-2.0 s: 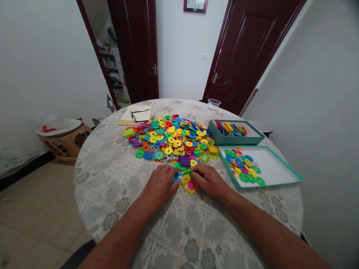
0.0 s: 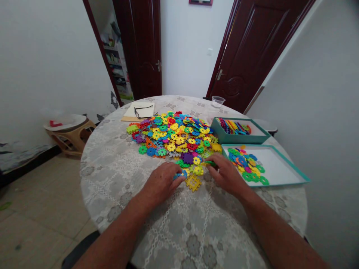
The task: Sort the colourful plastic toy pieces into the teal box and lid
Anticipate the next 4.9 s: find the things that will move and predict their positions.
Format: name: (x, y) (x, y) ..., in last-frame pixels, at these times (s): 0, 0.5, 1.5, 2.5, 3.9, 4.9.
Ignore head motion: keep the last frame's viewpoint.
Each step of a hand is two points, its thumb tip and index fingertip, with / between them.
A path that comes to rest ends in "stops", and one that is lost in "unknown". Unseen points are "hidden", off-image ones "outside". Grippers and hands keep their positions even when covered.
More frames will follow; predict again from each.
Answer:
small stack of green and yellow discs: (208, 163) (231, 153) (239, 158) hidden hidden hidden
lime green gear: (197, 170) (197, 170) (196, 171) (194, 184) (193, 192) (200, 186)
yellow square toothed piece: (194, 183) (194, 183) (194, 183) (194, 183) (194, 199) (194, 192)
left hand: (183, 178)/(180, 176) (173, 182)/(175, 172) (175, 178)/(180, 175) (178, 181)/(183, 174) (178, 182)/(184, 175) (196, 203)/(194, 186)
right hand: (209, 166)/(206, 166) (232, 155)/(226, 151) (200, 173)/(200, 167) (199, 183)/(197, 181) (199, 190)/(195, 187) (203, 184)/(201, 183)

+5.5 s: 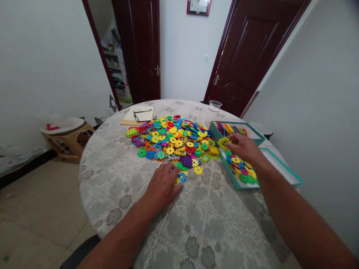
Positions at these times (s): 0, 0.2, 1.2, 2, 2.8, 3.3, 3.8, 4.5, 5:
lime green gear: (224, 143) (232, 131) hidden hidden hidden hidden hidden hidden hidden
yellow square toothed piece: (224, 146) (232, 134) hidden hidden hidden hidden hidden hidden hidden
purple square toothed piece: (186, 161) (186, 161) (183, 169) (179, 172) (164, 161) (170, 165) (181, 167) hidden hidden
left hand: (181, 186)/(181, 174) (180, 189)/(180, 176) (180, 186)/(179, 174) (177, 173)/(178, 167) (163, 164)/(163, 162) (168, 166)/(168, 164) (180, 168)/(179, 170) (175, 170)/(176, 169) (174, 170)/(175, 170)
right hand: (226, 145)/(227, 141) (236, 133)/(237, 129) (187, 172)/(188, 169) (184, 169)/(182, 163) (187, 171)/(180, 164) (192, 160)/(190, 156) (184, 172)/(182, 169) unknown

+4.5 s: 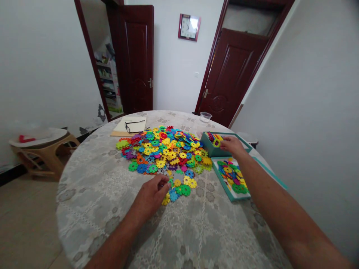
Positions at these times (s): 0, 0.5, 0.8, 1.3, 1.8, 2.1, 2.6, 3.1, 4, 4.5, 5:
grey gear: hidden hidden hidden (162, 173) (162, 173) (162, 172) (162, 169) (179, 167) (163, 175) (192, 142) hidden
left hand: (169, 184)/(170, 183) (168, 184)/(169, 184) (165, 183)/(167, 182) (164, 185)/(166, 183) (153, 182)/(155, 177) (155, 185)/(156, 178) (156, 188)/(158, 181) (159, 187)/(159, 179) (165, 181)/(163, 186) (164, 182)/(162, 187) (153, 175)/(153, 179)

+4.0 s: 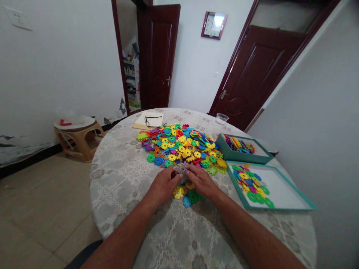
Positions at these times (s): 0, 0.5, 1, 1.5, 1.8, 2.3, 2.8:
grey gear: (181, 169) (210, 142) hidden hidden hidden hidden hidden
grey square toothed piece: (184, 169) (184, 169) (183, 168) (182, 166) (184, 177) (200, 171) (237, 147)
left hand: (181, 175)/(179, 179) (181, 176)/(178, 180) (171, 168)/(171, 171) (173, 169)/(174, 171) (182, 177)/(183, 177) (185, 182)/(182, 184) (181, 204)/(185, 190)
right hand: (186, 173)/(183, 176) (209, 141)/(209, 145) (190, 167)/(188, 165) (188, 168)/(187, 171) (187, 174)/(189, 177) (202, 168)/(205, 169) (236, 148)/(235, 144)

